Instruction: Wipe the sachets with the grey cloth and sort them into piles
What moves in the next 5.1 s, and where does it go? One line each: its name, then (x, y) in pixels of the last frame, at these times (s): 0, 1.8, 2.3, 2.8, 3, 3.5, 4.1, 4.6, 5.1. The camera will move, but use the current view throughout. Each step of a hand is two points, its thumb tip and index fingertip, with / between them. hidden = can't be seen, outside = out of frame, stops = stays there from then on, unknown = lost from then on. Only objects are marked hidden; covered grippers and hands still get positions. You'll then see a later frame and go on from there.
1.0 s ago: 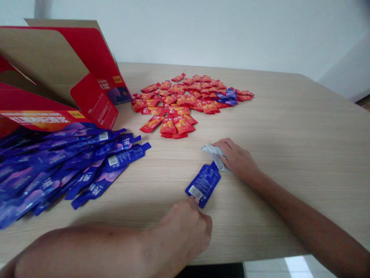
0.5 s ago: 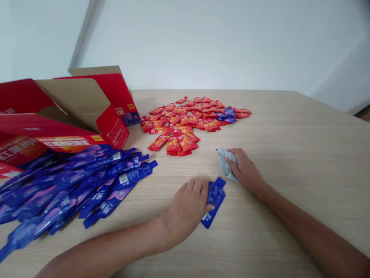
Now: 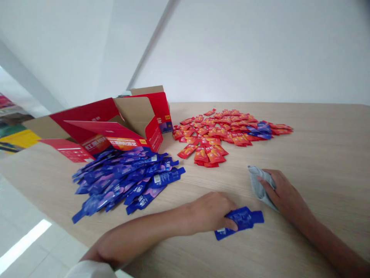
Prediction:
grey cloth: (261, 185) (258, 190) (256, 189) (248, 197) (248, 201) (240, 192) (241, 188) (244, 188) (264, 175)
blue sachet: (258, 131) (258, 131) (258, 131) (258, 131) (258, 131) (258, 131) (259, 127) (259, 123) (260, 215)
left hand: (238, 233)/(231, 220) (111, 159)/(118, 155) (123, 184)/(127, 177) (232, 259)/(237, 256) (261, 178)/(247, 183) (260, 129)/(257, 125) (258, 132)/(255, 127) (259, 128)/(254, 123) (264, 204)/(246, 207)
right hand: (260, 180)/(259, 173) (261, 186)/(256, 179) (258, 187)/(254, 177) (250, 191)/(242, 184) (247, 196)/(241, 187) (240, 196)/(237, 181) (241, 191)/(238, 175) (245, 185)/(241, 174) (268, 169)/(264, 164)

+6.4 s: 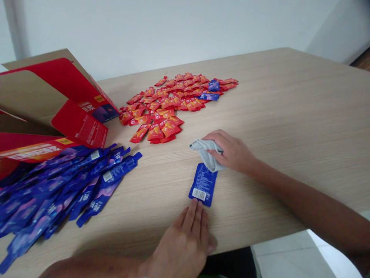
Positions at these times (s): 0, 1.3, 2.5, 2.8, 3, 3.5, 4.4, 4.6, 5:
grey cloth: (208, 153) (203, 152) (198, 158) (192, 183) (192, 181) (190, 187) (216, 137) (217, 136) (219, 137)
left hand: (213, 244)/(207, 215) (207, 226)/(206, 204) (202, 219)/(206, 204) (203, 220)/(204, 209) (203, 218)/(205, 205) (203, 221)/(203, 213) (208, 188)/(200, 165) (205, 191)/(196, 173) (209, 203)/(211, 178)
right hand: (208, 151)/(202, 142) (207, 149)/(200, 143) (200, 157)/(195, 151) (199, 178)/(188, 173) (197, 179)/(187, 174) (198, 183)/(188, 178) (214, 132)/(214, 126) (215, 132)/(217, 126) (216, 132)/(218, 127)

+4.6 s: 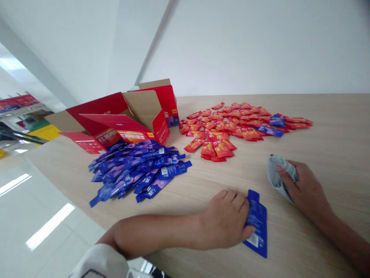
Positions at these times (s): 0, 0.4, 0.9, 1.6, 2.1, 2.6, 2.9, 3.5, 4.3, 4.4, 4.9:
grey cloth: (280, 175) (281, 176) (280, 178) (277, 178) (273, 179) (271, 179) (270, 179) (262, 182) (249, 180) (250, 182) (256, 179)
blue sachet: (255, 225) (254, 221) (247, 221) (257, 224) (148, 171) hidden hidden hidden hidden hidden hidden
blue sachet: (271, 131) (271, 131) (271, 131) (271, 131) (271, 131) (271, 131) (271, 131) (271, 131) (276, 128) (275, 128) (284, 122)
left hand: (259, 233)/(247, 205) (267, 252)/(272, 222) (243, 224)/(260, 229) (245, 218)/(242, 223) (132, 179)/(143, 171) (116, 151)/(118, 142) (123, 158)/(123, 150) (175, 206)/(183, 198) (278, 135)/(279, 130) (277, 135)/(277, 129) (291, 127)/(282, 125)
right hand: (280, 170)/(281, 164) (279, 169)/(281, 165) (277, 170)/(280, 166) (276, 172)/(277, 167) (273, 175)/(273, 167) unknown

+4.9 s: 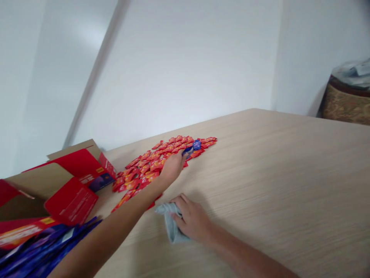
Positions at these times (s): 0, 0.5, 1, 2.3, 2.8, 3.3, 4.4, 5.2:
grey cloth: (172, 221) (194, 194) (193, 197) outside (166, 241) (174, 233) (190, 204) (195, 201)
blue sachet: (187, 153) outside outside (168, 271) outside (166, 276) (165, 275) (160, 260)
left hand: (188, 158)/(185, 156) (162, 264)/(166, 263) outside outside outside outside outside outside
right hand: (172, 214)/(170, 205) (193, 189)/(193, 184) (191, 194)/(192, 186) outside/(150, 277) (171, 241)/(162, 231) (177, 232)/(170, 222) (188, 201)/(190, 190) (192, 201)/(195, 190)

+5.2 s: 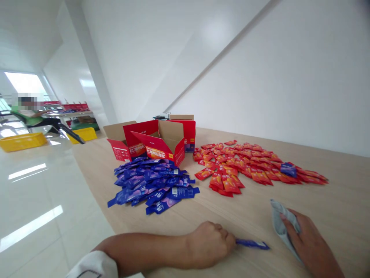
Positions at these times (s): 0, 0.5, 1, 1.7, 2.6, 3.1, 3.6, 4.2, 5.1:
grey cloth: (284, 224) (281, 225) (282, 225) (282, 227) (282, 227) (279, 225) (262, 231) (256, 227) (247, 221)
blue sachet: (288, 170) (288, 170) (288, 170) (288, 170) (288, 170) (288, 170) (288, 170) (292, 164) (288, 162)
left hand: (228, 247)/(228, 245) (138, 165)/(148, 159) (154, 164)/(154, 157) (147, 172)/(147, 167) (144, 163)/(144, 158) (163, 241)/(173, 226) (285, 200)/(271, 205) (299, 174)/(294, 167) (293, 173)/(289, 167)
right hand: (284, 222)/(284, 213) (282, 224)/(281, 213) (282, 223)/(281, 214) (282, 225)/(280, 214) (282, 224)/(278, 214) (282, 220)/(278, 212) (263, 226)/(257, 213) unknown

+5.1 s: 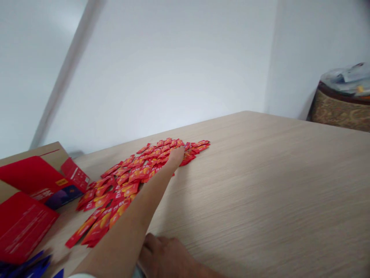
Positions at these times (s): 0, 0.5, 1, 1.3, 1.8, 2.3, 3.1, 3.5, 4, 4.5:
grey cloth: (138, 272) (178, 233) (181, 216) (184, 217) (141, 267) outside outside outside outside outside
blue sachet: (183, 148) (156, 207) outside outside outside outside outside outside outside outside
left hand: (187, 156)/(185, 152) (153, 198)/(156, 206) outside unknown
right hand: outside/(133, 257) (175, 216)/(172, 208) (180, 211)/(181, 200) (181, 213)/(182, 201) (140, 267)/(140, 244) outside/(136, 274) outside outside outside outside

